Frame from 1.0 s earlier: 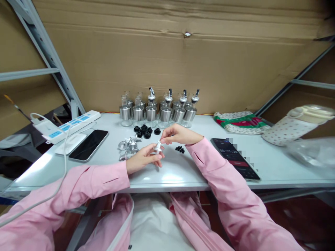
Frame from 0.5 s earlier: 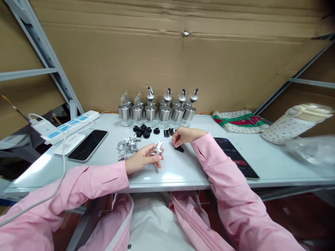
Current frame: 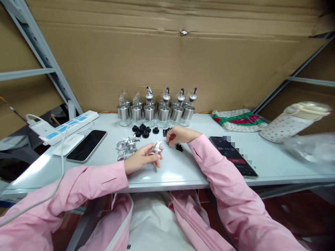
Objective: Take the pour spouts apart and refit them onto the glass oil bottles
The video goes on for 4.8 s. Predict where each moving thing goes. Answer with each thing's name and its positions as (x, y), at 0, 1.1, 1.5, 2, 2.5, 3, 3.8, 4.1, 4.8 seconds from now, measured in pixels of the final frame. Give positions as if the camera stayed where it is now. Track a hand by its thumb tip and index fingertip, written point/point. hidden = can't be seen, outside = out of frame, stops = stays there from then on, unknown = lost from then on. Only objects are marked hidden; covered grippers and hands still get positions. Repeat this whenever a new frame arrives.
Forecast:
small black spout plug: (169, 144) (162, 140) (162, 140) (162, 141) (163, 142) hidden hidden hidden hidden
black ribbed spout stopper: (145, 135) (145, 135) (145, 135) (145, 135) (145, 135) (145, 135) (145, 135) (148, 137) (154, 142)
left hand: (163, 156)/(162, 150) (160, 150)/(163, 149) (160, 150)/(162, 150) (160, 150)/(164, 149) (160, 151)/(165, 150) (159, 149)/(161, 150) (159, 149)/(161, 151) (159, 149)/(161, 150) (156, 144)/(157, 149)
right hand: (170, 146)/(167, 144) (164, 144)/(162, 139) (163, 142)/(162, 140) (163, 141)/(155, 143) (163, 142)/(157, 143) (162, 147)/(155, 144) (151, 136)/(147, 132) (151, 139)/(150, 135) (159, 146)/(161, 140)

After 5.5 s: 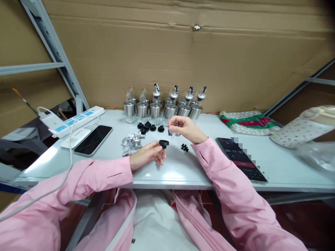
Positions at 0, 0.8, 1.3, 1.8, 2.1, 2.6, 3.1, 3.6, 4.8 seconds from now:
silver pour spout body: (171, 130) (164, 132) (162, 138) (161, 136) stops
black ribbed spout stopper: (163, 144) (164, 143) (163, 143) (160, 141) stops
left hand: (165, 146)/(163, 150) (166, 147)/(161, 149) (165, 146)/(163, 149) (163, 143)/(159, 146) (160, 139)/(160, 143) (159, 137)/(162, 147) stops
right hand: (166, 130)/(169, 129) (157, 131)/(163, 134) (160, 135)/(160, 135) (160, 135)/(157, 134) (158, 149)/(150, 135) (157, 143)/(150, 132) stops

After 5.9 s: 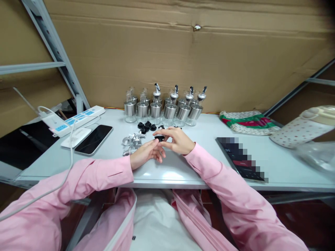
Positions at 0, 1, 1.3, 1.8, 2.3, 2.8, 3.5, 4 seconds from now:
left hand: (161, 138)/(164, 148) (162, 141)/(158, 145) (162, 142)/(157, 142) (164, 146)/(159, 145) (163, 148)/(158, 146) (164, 148)/(157, 147) (163, 146)/(156, 146) (159, 141)/(156, 143)
right hand: (157, 143)/(153, 136) (162, 141)/(157, 135) (164, 141)/(159, 135) (164, 145)/(161, 141) (163, 146)/(161, 142) (163, 147)/(160, 143) (162, 147)/(161, 143) (159, 144)/(162, 140)

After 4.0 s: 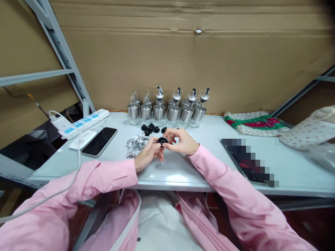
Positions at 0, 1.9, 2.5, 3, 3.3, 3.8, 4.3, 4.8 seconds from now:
silver pour spout body: (163, 139) (164, 148) (164, 149) stops
black ribbed spout stopper: (162, 142) (163, 153) (162, 154) (159, 155) stops
black spout flip lever: hidden (185, 134) (172, 143) (167, 145) stops
left hand: (162, 143)/(160, 144) (167, 158)/(165, 151) (169, 156)/(165, 138) (164, 158)/(165, 138) (163, 158)/(165, 139) (163, 158)/(165, 142) stops
right hand: (163, 146)/(166, 142) (187, 131)/(185, 131) (169, 140)/(169, 138) (163, 140)/(166, 141) (163, 140)/(166, 141) (165, 143)/(165, 142) (166, 143)/(165, 140) (168, 149)/(166, 140)

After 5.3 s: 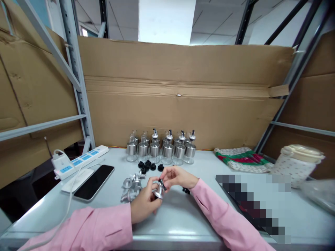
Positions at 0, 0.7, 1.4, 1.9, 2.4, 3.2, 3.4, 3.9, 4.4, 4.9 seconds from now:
silver pour spout body: (159, 190) (160, 190) (159, 193) (159, 195) (159, 196) (160, 198) (160, 200) (160, 201) (162, 179) (172, 156)
black ribbed spout stopper: (156, 196) (157, 196) (154, 198) (154, 201) (155, 202) (156, 205) (157, 207) (156, 207) (157, 181) (166, 156)
black spout flip lever: (163, 185) (164, 185) (163, 186) (162, 188) (163, 190) (164, 191) (164, 192) (164, 194) (169, 175) (177, 155)
left hand: (163, 201)/(162, 182) (164, 203)/(165, 180) (158, 205)/(167, 183) (159, 208)/(165, 186) (160, 211)/(165, 183) (160, 213)/(165, 189) (160, 214)/(161, 192) (160, 215)/(160, 194) (158, 189)/(155, 170) (146, 140)/(145, 137)
right hand: (165, 187)/(162, 180) (165, 188)/(163, 178) (165, 191)/(164, 175) (165, 194)/(160, 177) (165, 202)/(157, 179) (165, 203)/(159, 181) (168, 207)/(157, 182) (168, 207)/(158, 182) (167, 185)/(164, 167) (176, 158)/(176, 154)

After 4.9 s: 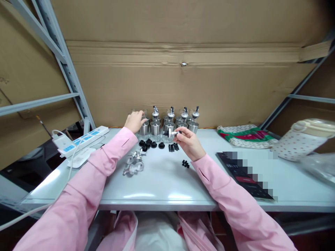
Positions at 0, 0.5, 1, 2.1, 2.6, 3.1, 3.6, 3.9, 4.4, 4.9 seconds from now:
silver pour spout body: (172, 133) (179, 138) (180, 136) (168, 146) (168, 149) (147, 98) (141, 110) (143, 115) stops
black ribbed spout stopper: (166, 133) (175, 142) (176, 141) (167, 154) (167, 156) (147, 107) (142, 115) (143, 119) stops
black spout flip lever: (178, 132) (181, 130) (183, 129) (167, 138) (165, 140) (146, 87) (141, 105) (142, 110) stops
glass oil bottle with steel sleeve: (144, 127) (141, 119) (160, 166) (164, 171) (165, 173) (151, 129) (144, 127) stops
left hand: (145, 119)/(145, 115) (140, 100)/(139, 98) (166, 151)/(161, 143) (173, 162)/(164, 146) (171, 163)/(162, 152) (156, 114)/(149, 100) (146, 117)/(142, 107) (147, 122)/(144, 112) (147, 122)/(144, 112) (143, 123)/(142, 112)
right hand: (176, 134)/(177, 131) (179, 129)/(181, 132) (186, 126)/(181, 129) (179, 146)/(171, 136) (174, 153)/(169, 138) (213, 121)/(203, 113) (211, 114)/(198, 113) (207, 115)/(196, 115) (206, 115)/(195, 115) (186, 122)/(184, 122)

